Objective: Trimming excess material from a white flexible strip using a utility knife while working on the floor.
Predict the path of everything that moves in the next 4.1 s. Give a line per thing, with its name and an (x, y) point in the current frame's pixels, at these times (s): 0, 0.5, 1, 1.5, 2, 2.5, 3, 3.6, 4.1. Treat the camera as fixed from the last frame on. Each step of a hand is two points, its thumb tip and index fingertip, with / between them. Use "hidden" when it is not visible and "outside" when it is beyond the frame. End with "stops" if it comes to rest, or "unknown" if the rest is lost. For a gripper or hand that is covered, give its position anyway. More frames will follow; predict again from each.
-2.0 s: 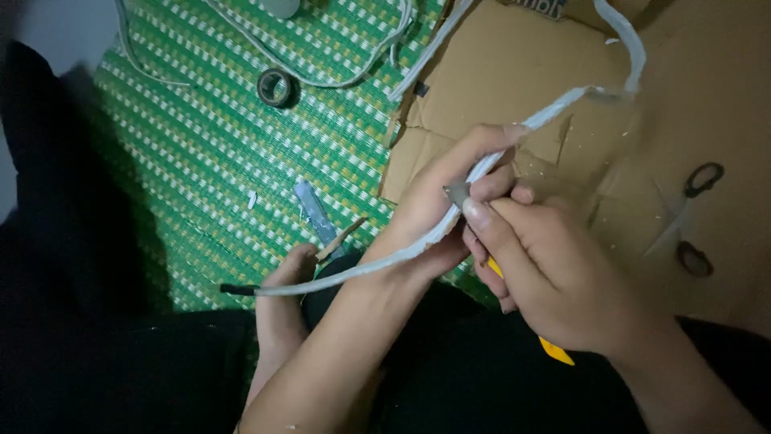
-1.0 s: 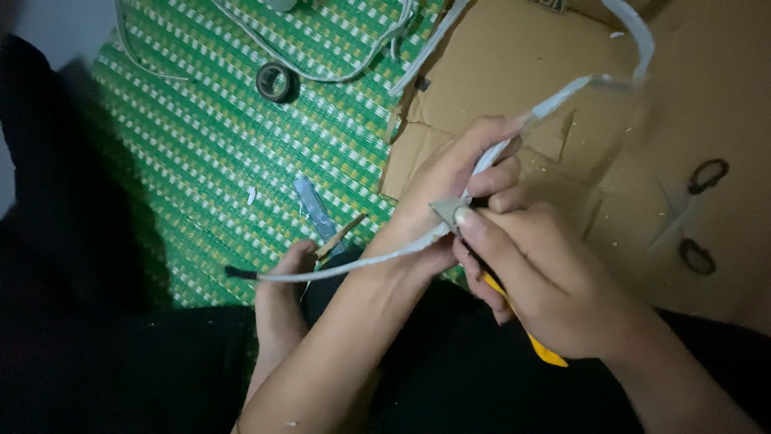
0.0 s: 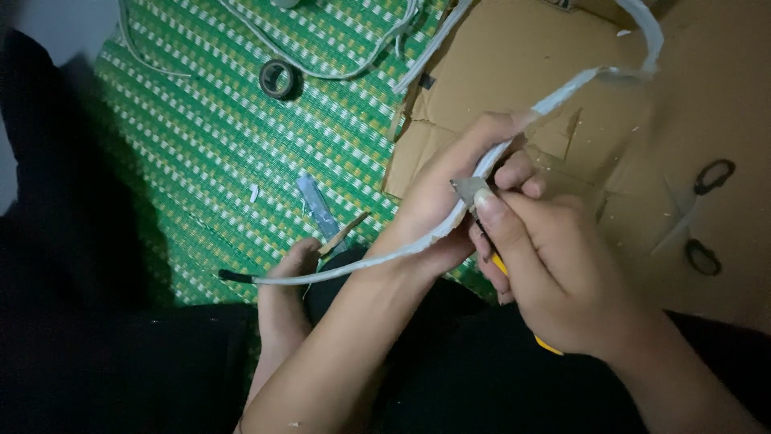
white flexible strip: (548, 104) (552, 110) (556, 121) (546, 107) (546, 111) (552, 111) (553, 111) (549, 120) (553, 121)
yellow utility knife: (502, 268) (503, 274) (508, 284) (505, 271) stops
left hand: (513, 113)/(502, 160) (512, 120)/(512, 149) (516, 128)/(515, 153) (507, 119)/(514, 157) (509, 119)/(504, 152) (512, 120)/(503, 173) (516, 119)/(499, 171) (515, 122)/(490, 179) (513, 132)/(526, 153)
right hand: (489, 207)/(486, 268) (479, 210)/(484, 270) (474, 222)/(488, 283) (490, 209)/(489, 270) (486, 209)/(487, 267) (493, 207)/(492, 269) (489, 216)/(489, 275) stops

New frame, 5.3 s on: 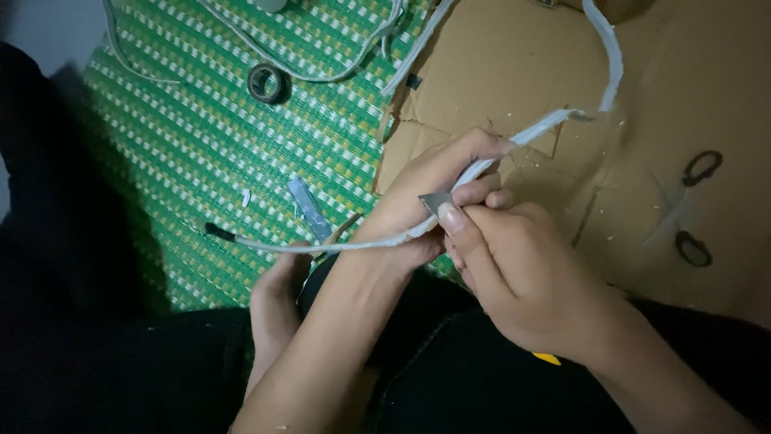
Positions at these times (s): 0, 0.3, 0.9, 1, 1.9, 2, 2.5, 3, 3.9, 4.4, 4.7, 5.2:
white flexible strip: (528, 135) (527, 134) (532, 122) (530, 122) (535, 133) (534, 133) (530, 118) stops
left hand: (493, 137)/(492, 161) (492, 137)/(468, 171) (496, 132)/(498, 157) (496, 130)/(501, 160) (499, 136)/(483, 173) (504, 136)/(478, 181) (491, 128)/(493, 166) (496, 134)/(497, 169) (497, 131)/(467, 178) (497, 127)/(471, 176) (495, 131)/(484, 169) (495, 129)/(482, 166)
right hand: (454, 221)/(465, 276) (456, 217)/(466, 274) (464, 215)/(469, 275) (467, 213)/(470, 277) (457, 221)/(470, 278) (456, 225)/(470, 277) (473, 209)/(476, 270) (469, 213)/(474, 276) (464, 218)/(471, 271) (458, 221)/(471, 278) (472, 211)/(478, 272) (466, 217)/(472, 272)

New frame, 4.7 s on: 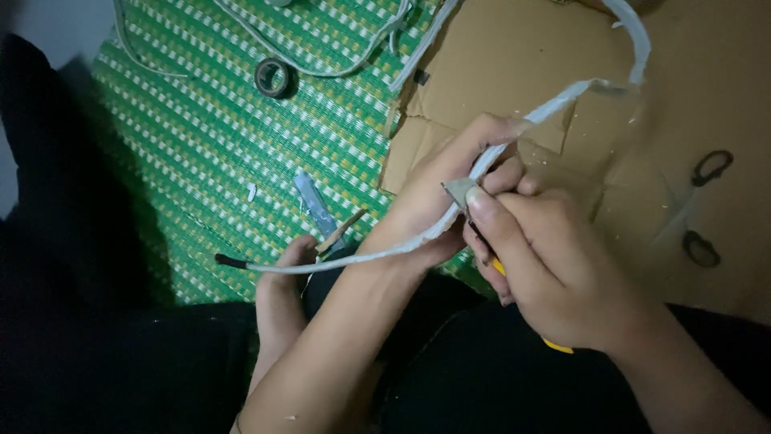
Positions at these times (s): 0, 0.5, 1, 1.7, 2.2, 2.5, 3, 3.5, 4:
white flexible strip: (541, 113) (541, 114) (541, 123) (538, 111) (541, 118) (545, 121) (537, 129) (538, 128) (540, 123)
left hand: (505, 126)/(493, 165) (505, 124)/(491, 162) (506, 129)/(490, 160) (501, 122)/(495, 166) (504, 126)/(512, 153) (507, 131)/(522, 155) (505, 133)/(476, 179) (506, 130)/(469, 181) (506, 126)/(492, 152)
right hand: (480, 208)/(485, 271) (473, 214)/(479, 270) (470, 216)/(480, 270) (481, 207)/(482, 271) (480, 211)/(484, 274) (480, 212)/(482, 272) (467, 218)/(475, 263) stops

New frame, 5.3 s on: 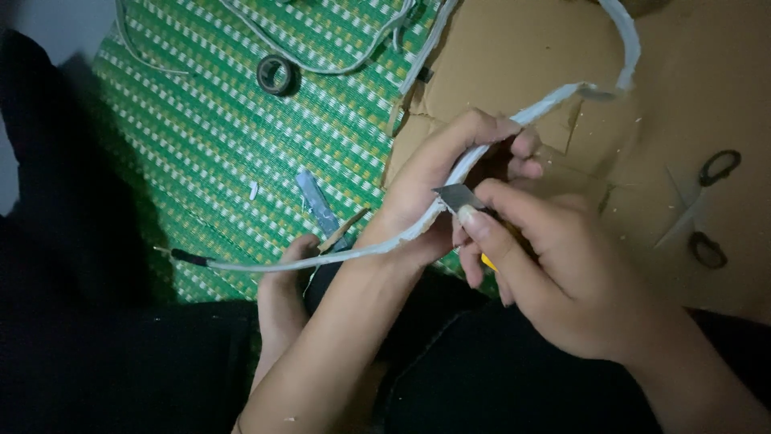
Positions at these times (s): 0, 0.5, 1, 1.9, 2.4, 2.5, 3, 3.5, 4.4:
white flexible strip: (530, 113) (529, 116) (544, 115) (548, 108) (542, 115) (545, 116) (548, 122) (548, 130) (545, 112)
yellow utility knife: (506, 263) (508, 276) (499, 262) (514, 252) (488, 274) (488, 277) (492, 274) (499, 278) (499, 281)
left hand: (492, 120)/(519, 150) (500, 128)/(507, 155) (507, 115)/(498, 167) (512, 122)/(537, 158) (514, 136)/(525, 158) (518, 138)/(535, 156) (518, 140)/(530, 156) (513, 151)/(520, 161) (516, 129)/(525, 162)
right hand: (474, 231)/(457, 252) (474, 240)/(470, 283) (492, 206)/(466, 252) (502, 193)/(490, 239) (481, 220)/(464, 271) (478, 220)/(464, 272) (475, 218)/(466, 266) (478, 216)/(479, 270) (470, 220)/(475, 275)

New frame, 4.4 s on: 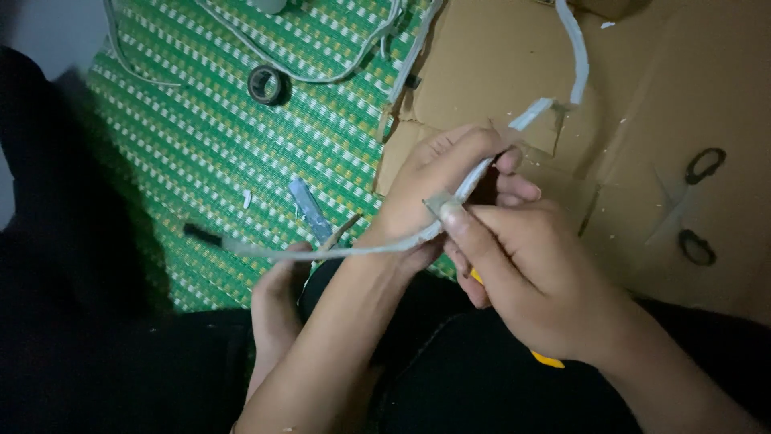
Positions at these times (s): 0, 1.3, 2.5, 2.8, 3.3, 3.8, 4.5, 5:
white flexible strip: (523, 121) (575, 106) (473, 87) (450, 82) (467, 93) (521, 71) (557, 40) (551, 45)
yellow utility knife: (487, 283) (578, 177) (526, 244) (592, 199) (572, 233) (570, 269) (641, 222) (668, 186)
left hand: (497, 137)/(507, 168) (372, 199)/(375, 209) (469, 67)/(481, 99) (447, 56)/(453, 75) (454, 47)/(487, 58) (480, 12)/(539, 43) (569, 62)/(553, 91) (554, 73)/(541, 102)
right hand: (456, 225)/(463, 279) (571, 86)/(569, 111) (502, 247)/(514, 232) (523, 214)/(508, 200) (493, 247)/(496, 230) (528, 224)/(504, 234) (693, 176)/(693, 162) (757, 138)/(680, 162)

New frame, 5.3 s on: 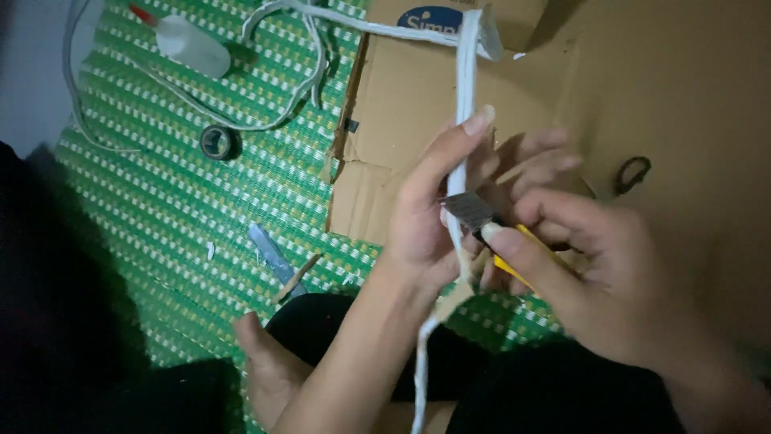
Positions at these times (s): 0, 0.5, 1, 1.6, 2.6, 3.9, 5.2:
white flexible strip: (465, 108) (468, 119) (473, 122) (482, 121) (492, 124) (499, 127) (487, 121)
yellow utility knife: (524, 259) (528, 274) (536, 289) (528, 286) (526, 288) (515, 294) (508, 283)
left hand: (469, 128)/(489, 141) (478, 130)/(514, 149) (484, 135)/(457, 180) (486, 134)/(461, 174) (493, 138)/(473, 178) (496, 137)/(474, 167) (483, 136)/(455, 170)
right hand: (506, 250)/(504, 254) (501, 244)/(488, 274) (502, 254)/(506, 295) (490, 258)/(512, 304) (498, 257)/(485, 280) (488, 271)/(491, 305) (479, 255)/(492, 297)

